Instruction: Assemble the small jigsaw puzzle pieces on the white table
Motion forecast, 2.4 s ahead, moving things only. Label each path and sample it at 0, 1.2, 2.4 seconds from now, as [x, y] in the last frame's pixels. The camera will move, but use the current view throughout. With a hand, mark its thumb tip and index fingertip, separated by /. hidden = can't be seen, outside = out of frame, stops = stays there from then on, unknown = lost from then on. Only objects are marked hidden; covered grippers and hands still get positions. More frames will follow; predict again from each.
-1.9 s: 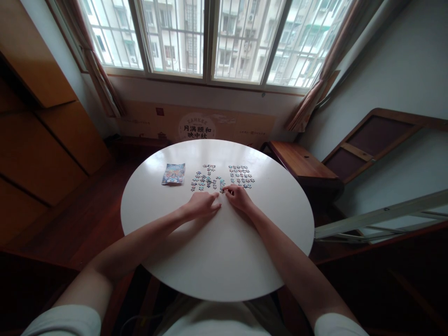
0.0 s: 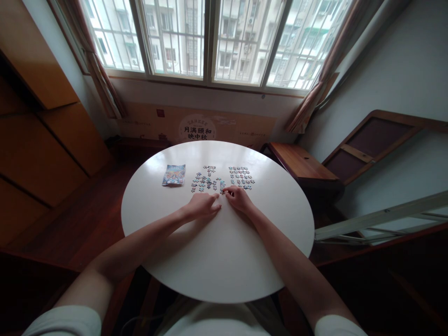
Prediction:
left hand: [220, 206]/[218, 196] [220, 206]/[218, 197] [201, 191]/[191, 183]

